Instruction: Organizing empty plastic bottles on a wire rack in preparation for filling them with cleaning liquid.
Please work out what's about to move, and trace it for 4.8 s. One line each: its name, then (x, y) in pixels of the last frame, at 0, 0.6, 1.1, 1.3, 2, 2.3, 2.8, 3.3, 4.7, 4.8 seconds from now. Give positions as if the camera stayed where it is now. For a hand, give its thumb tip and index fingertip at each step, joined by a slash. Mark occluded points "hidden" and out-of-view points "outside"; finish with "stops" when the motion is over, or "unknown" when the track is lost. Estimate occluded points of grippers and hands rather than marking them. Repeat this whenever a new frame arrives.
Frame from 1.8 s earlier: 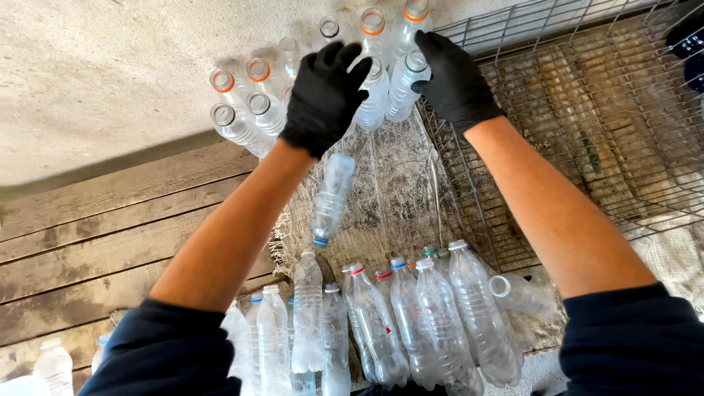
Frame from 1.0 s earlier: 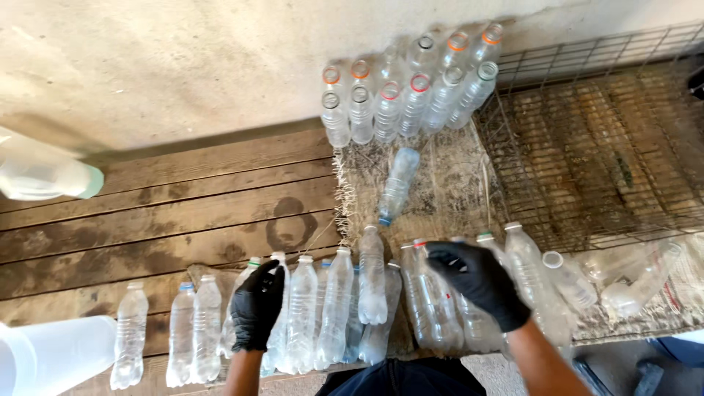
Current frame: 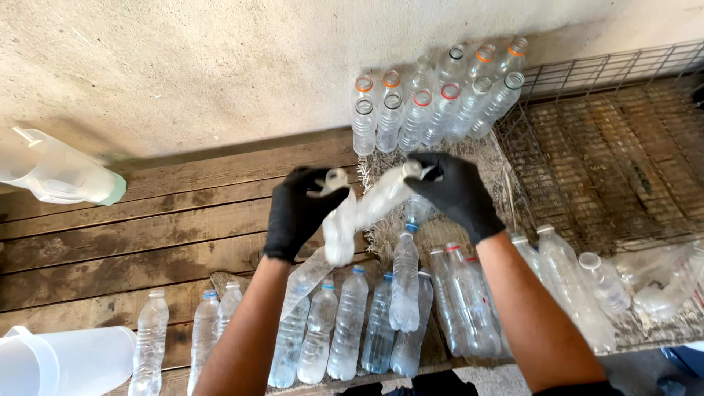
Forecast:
small blue-tinted bottle: (418, 208) (418, 208) (418, 208) (418, 208) (418, 208) (445, 193) (469, 219) stops
clear white-necked bottle: (339, 222) (369, 151) (371, 148) (369, 145) stops
clear white-necked bottle: (381, 198) (394, 150) (392, 143) stops
clear white-necked bottle: (303, 280) (303, 280) (303, 280) (303, 280) (303, 280) (286, 285) (291, 289) (401, 209) (440, 131) (438, 132)
clear ribbed bottle: (405, 283) (405, 283) (405, 283) (405, 283) (405, 283) (405, 283) (399, 282) (438, 202) (452, 131) (451, 131)
left hand: (349, 195)/(334, 178) (377, 140)/(371, 123) (375, 140)/(367, 120) (373, 138)/(360, 113) (328, 237)/(315, 217) (338, 264)/(330, 241) (342, 246)/(330, 233) (398, 173)/(382, 154) (437, 107)/(436, 110) (437, 106)/(436, 110)
right hand: (407, 184)/(408, 161) (397, 140)/(395, 119) (395, 133)/(397, 110) (397, 135)/(402, 109) (428, 197)/(397, 187) (436, 202)/(415, 194) (384, 232)/(403, 228) (439, 164)/(445, 146) (454, 121)/(453, 105) (452, 122)/(451, 104)

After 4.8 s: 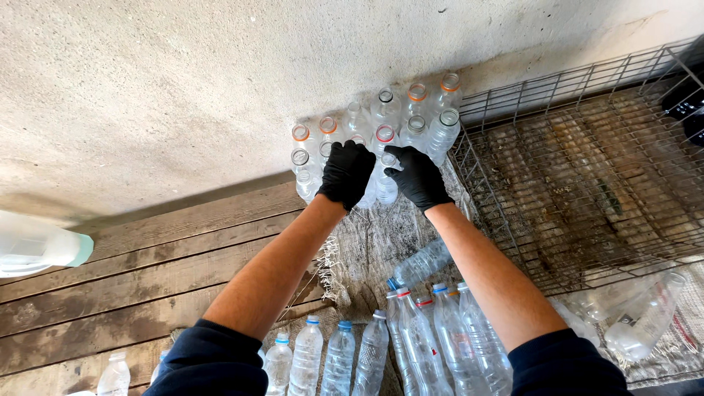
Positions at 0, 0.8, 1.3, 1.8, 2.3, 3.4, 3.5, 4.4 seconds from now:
clear white-necked bottle: (485, 335) (485, 335) (485, 335) (485, 335) (487, 350) (427, 176) (427, 174) (415, 172)
clear ribbed bottle: (530, 296) (530, 296) (530, 296) (530, 296) (510, 325) (452, 170) (449, 171) (432, 164)
left hand: (367, 157)/(365, 161) (366, 175)/(372, 161) (385, 278)/(381, 267) (465, 288)/(445, 270) (473, 288)/(456, 276) (437, 166)/(439, 149) (429, 166)/(433, 151) (421, 146)/(424, 142)
right hand: (388, 170)/(385, 152) (396, 177)/(401, 146) (468, 283)/(470, 257) (486, 280)/(507, 266) (486, 272)/(498, 254) (462, 156)/(469, 139) (457, 155)/(462, 137) (436, 149)/(434, 130)

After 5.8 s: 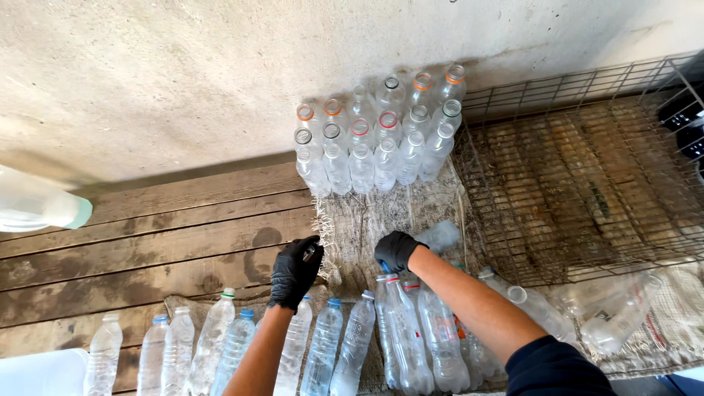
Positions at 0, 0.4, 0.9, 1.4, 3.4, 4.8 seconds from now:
small blue-tinted bottle: (427, 243) (466, 205) (463, 162) (458, 151) (465, 146) (465, 146)
clear white-necked bottle: (103, 355) (103, 355) (103, 355) (103, 355) (103, 355) (87, 339)
clear white-necked bottle: (177, 352) (177, 352) (177, 352) (177, 352) (177, 352) (151, 347)
left hand: (320, 248)/(317, 239) (305, 228)/(300, 215) (306, 196)/(276, 173) (310, 195)/(278, 172) (227, 387)/outside (78, 309)/(72, 301)
right hand: (386, 268)/(387, 264) (452, 196)/(450, 177) (468, 149)/(476, 135) (462, 141)/(471, 130) unknown

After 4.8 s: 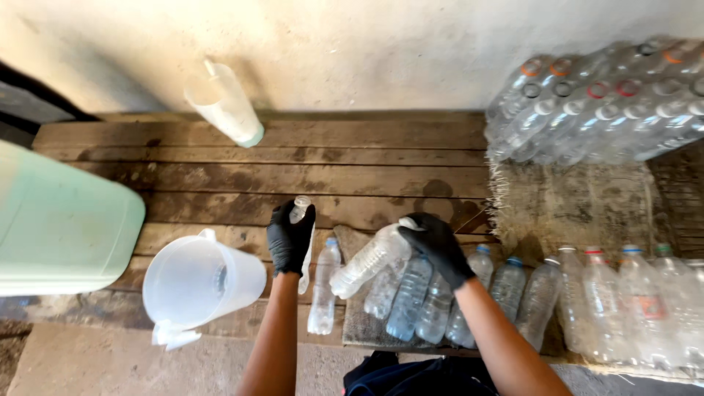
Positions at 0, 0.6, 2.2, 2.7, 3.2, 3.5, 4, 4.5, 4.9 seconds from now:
clear white-necked bottle: (303, 242) (498, 177) (517, 151) stops
clear white-necked bottle: (372, 260) (587, 184) (545, 154) stops
left hand: (311, 211)/(300, 203) (513, 163)/(504, 135) (540, 146)/(524, 116) unknown
right hand: (395, 228)/(402, 221) (616, 172)/(636, 157) (588, 148)/(609, 125) unknown

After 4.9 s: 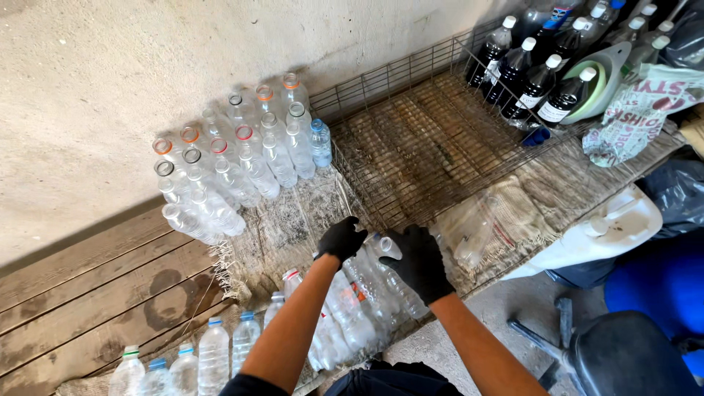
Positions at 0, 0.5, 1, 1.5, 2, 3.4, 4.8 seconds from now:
clear ribbed bottle: (394, 277) (402, 278) (383, 250) (255, 201) (240, 200) stops
clear wide-mouthed bottle: (403, 253) (432, 243) (459, 230) (317, 185) (268, 191) (257, 189) (257, 189)
left hand: (367, 231)/(358, 220) (380, 243)/(373, 245) (359, 211)/(354, 204) (252, 184)/(247, 162) (231, 197)/(233, 182) (160, 216)/(125, 205) (181, 233)/(151, 218)
right hand: (382, 263)/(388, 231) (414, 245)/(418, 227) (480, 210)/(483, 195) (321, 169)/(313, 144) (263, 175)/(260, 161) (262, 189)/(257, 164) (269, 189)/(273, 159)

